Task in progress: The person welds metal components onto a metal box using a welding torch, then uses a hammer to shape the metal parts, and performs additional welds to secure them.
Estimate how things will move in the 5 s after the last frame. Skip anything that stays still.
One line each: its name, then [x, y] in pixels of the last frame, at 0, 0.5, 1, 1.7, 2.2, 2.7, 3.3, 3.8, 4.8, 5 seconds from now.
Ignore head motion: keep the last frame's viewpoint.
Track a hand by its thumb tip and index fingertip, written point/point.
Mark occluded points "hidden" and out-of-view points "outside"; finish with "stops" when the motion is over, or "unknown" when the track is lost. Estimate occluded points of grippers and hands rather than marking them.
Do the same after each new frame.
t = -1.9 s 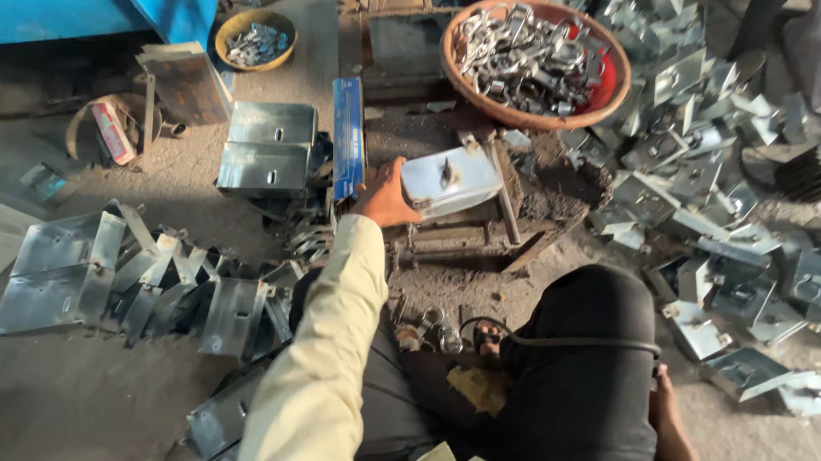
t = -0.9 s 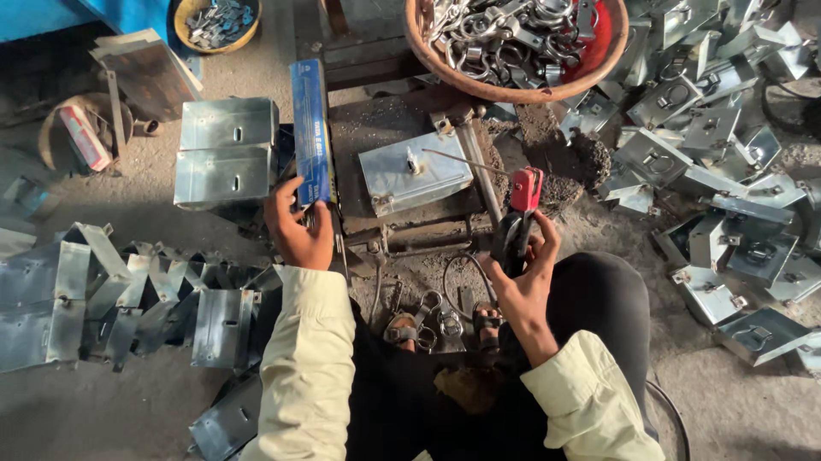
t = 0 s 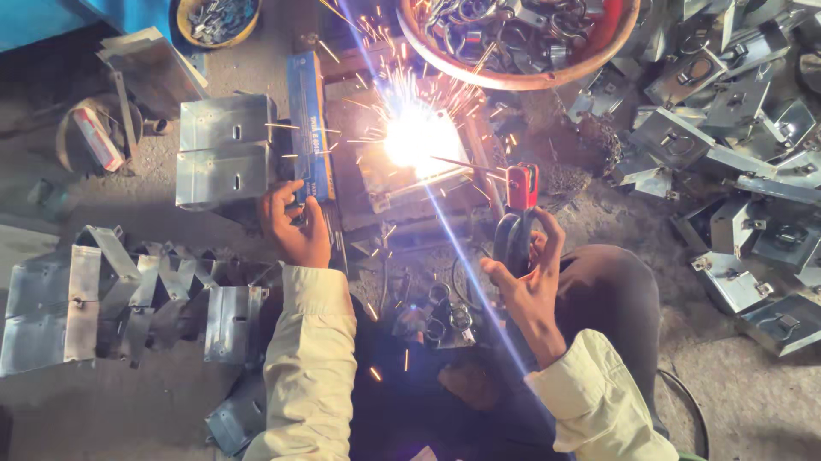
red and black welding electrode holder: [517, 218] [520, 216] [524, 217] [520, 215] [533, 213] [449, 277] [425, 274] stops
left hand: [312, 200]/[302, 184] [312, 202]/[302, 187] [312, 204]/[303, 188] [307, 203]/[298, 188] [296, 203]/[282, 189] [270, 213]/[256, 203] [264, 216]/[249, 208] stops
right hand: [485, 263]/[538, 209] [492, 262]/[540, 209] [498, 258]/[540, 208] [493, 259]/[538, 207] [508, 256]/[554, 206] [455, 312]/[455, 275] [450, 306]/[423, 275] [441, 308]/[415, 280] stops

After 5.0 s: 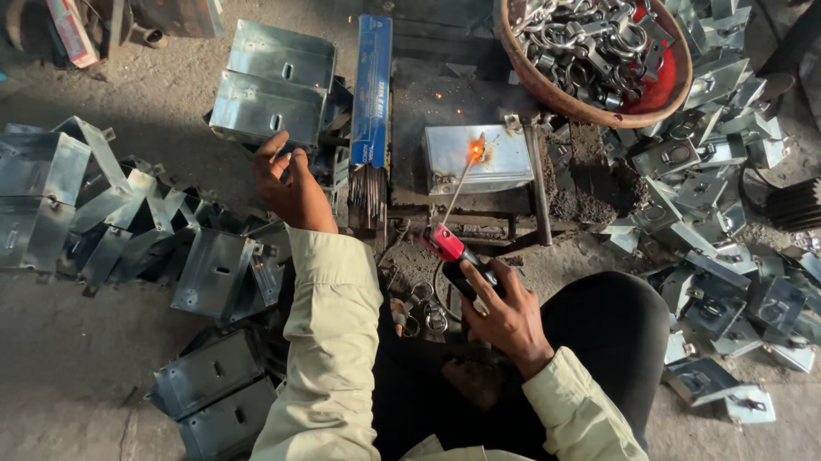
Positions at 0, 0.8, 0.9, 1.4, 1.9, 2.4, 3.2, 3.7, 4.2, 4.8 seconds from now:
left hand: [300, 154]/[285, 138] [303, 154]/[288, 138] [302, 153]/[287, 138] [305, 152]/[291, 136] [309, 150]/[299, 135] stops

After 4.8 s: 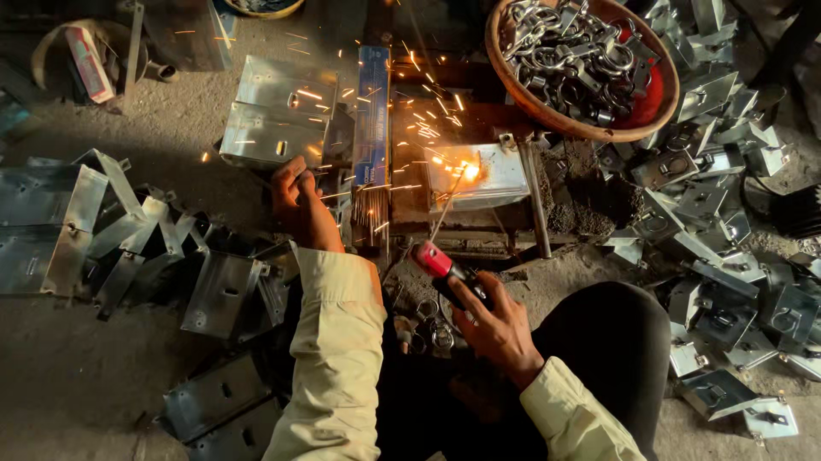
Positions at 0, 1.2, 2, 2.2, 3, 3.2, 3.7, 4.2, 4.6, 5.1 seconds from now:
red and black welding electrode holder: [450, 275] [449, 263] [446, 264] [443, 262] [441, 269] [442, 265] stops
right hand: [455, 309]/[453, 277] [455, 305]/[451, 268] [453, 301]/[447, 262] [454, 301]/[448, 261] [449, 301]/[443, 268] [450, 301]/[445, 264] stops

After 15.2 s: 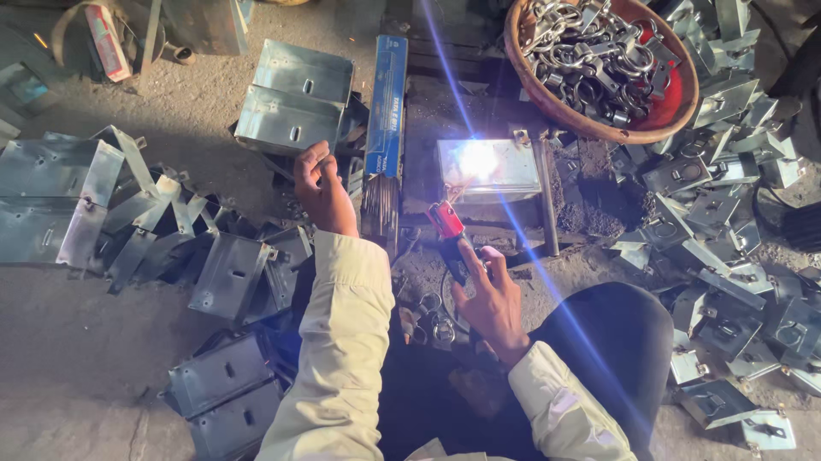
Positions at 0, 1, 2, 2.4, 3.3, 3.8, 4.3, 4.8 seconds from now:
galvanized metal box with latch: [489, 169] [489, 169] [528, 160] outside hidden hidden hidden hidden
red and black welding electrode holder: [455, 243] [749, 329] [779, 390] [779, 390] hidden hidden hidden hidden
slotted galvanized metal box: [221, 374] [221, 374] [221, 374] [221, 374] [221, 374] [215, 373] [203, 374] [132, 368]
left hand: [328, 160]/[324, 145] [419, 196]/[406, 152] [461, 162]/[453, 161] [733, 294]/[708, 249] [271, 363]/[227, 350] [271, 364]/[265, 362] [213, 368]/[211, 368] [168, 379]/[158, 369]
right hand: [454, 284]/[464, 240] [748, 324]/[720, 302] [656, 359]/[661, 352] [623, 363]/[628, 357] [478, 348]/[473, 318] [457, 346]/[446, 320] [463, 340]/[454, 325] [456, 341]/[446, 321]

